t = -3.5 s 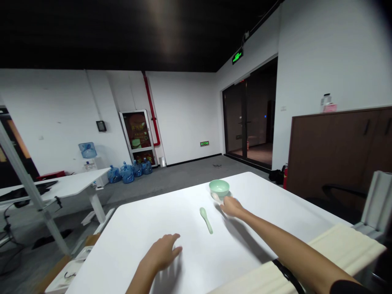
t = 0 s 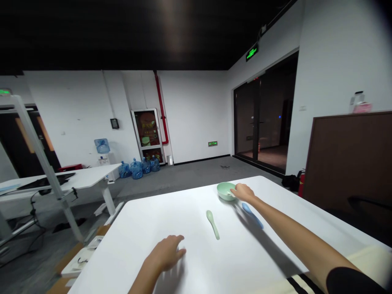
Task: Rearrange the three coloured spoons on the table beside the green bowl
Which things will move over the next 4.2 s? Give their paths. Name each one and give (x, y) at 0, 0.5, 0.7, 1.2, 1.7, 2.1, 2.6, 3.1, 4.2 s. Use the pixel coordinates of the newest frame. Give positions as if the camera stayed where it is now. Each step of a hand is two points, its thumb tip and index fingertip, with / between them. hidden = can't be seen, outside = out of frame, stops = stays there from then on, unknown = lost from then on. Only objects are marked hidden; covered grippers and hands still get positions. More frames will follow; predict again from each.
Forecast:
cream white spoon: (230, 194) (230, 194) (229, 193) (238, 188) (256, 197) (259, 205) (261, 211) stops
right hand: (231, 190)/(236, 192) (229, 194)/(232, 193) (229, 194)/(232, 193) (242, 194)/(245, 196) (261, 207)/(264, 208) (263, 213)/(266, 215) (266, 217)/(266, 218) (266, 220)/(266, 219) (255, 218)/(253, 209)

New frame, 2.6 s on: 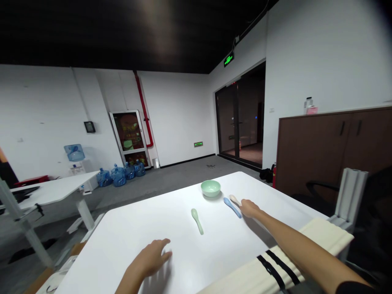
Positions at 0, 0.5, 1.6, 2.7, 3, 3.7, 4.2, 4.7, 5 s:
blue spoon: (232, 207) (232, 207) (231, 206) (218, 209) (217, 210) stops
right hand: (242, 208)/(242, 208) (243, 211)/(243, 210) (234, 210)/(232, 202) (222, 214)/(223, 213) (222, 215)/(222, 213) (221, 214)/(222, 212) (222, 217)/(222, 213) (221, 216)/(223, 214) (216, 207)/(221, 209)

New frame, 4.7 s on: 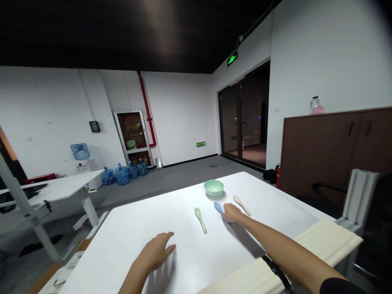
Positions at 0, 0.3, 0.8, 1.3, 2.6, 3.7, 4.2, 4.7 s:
cream white spoon: (241, 204) (241, 204) hidden hidden (234, 190) (216, 190) stops
right hand: (225, 216)/(226, 213) (220, 207)/(225, 208) (228, 205)/(227, 192) (232, 199)/(232, 191) (238, 196)/(241, 197) (218, 191)/(221, 191) (217, 188)/(221, 190) (228, 197)/(231, 192)

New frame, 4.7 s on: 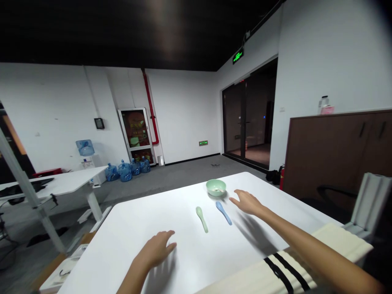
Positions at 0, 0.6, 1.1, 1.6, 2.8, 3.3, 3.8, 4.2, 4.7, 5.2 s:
cream white spoon: (219, 192) (219, 192) (219, 192) (217, 189) (208, 212) stops
light green spoon: (202, 218) (202, 218) (202, 218) (202, 218) (202, 218) (202, 218) (202, 218) (202, 218) (198, 217) (205, 201)
right hand: (231, 197)/(234, 193) (233, 207)/(234, 200) (222, 188)/(224, 189) (218, 190)/(222, 187) (213, 219)/(214, 222) (216, 224)/(215, 222) (210, 221)/(213, 219) (202, 218)/(206, 216) (202, 224)/(203, 219) (208, 206)/(213, 209)

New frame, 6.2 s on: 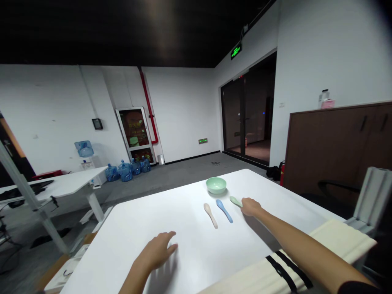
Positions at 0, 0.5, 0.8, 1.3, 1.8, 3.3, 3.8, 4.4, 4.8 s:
cream white spoon: (210, 215) (210, 215) (210, 215) (210, 215) (210, 215) (209, 213) (214, 188) (217, 186) (218, 188)
right hand: (245, 209)/(244, 207) (244, 210)/(244, 207) (242, 207)/(244, 205) (226, 199)/(230, 195) (228, 209)/(230, 205) (212, 222)/(214, 219) (217, 192)/(221, 195) (219, 185)/(223, 187) (220, 188)/(223, 188)

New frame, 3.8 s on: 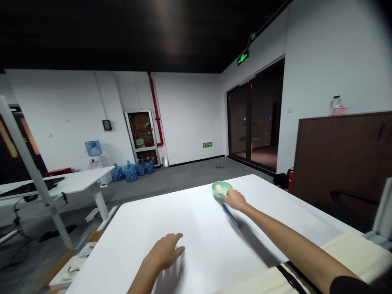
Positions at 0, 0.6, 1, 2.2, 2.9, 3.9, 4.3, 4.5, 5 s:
right hand: (224, 196)/(228, 199) (226, 189)/(230, 191) (227, 192)/(230, 193) (235, 209)/(237, 199) (237, 211)/(238, 202) (227, 187)/(230, 187) (225, 191)/(228, 191) stops

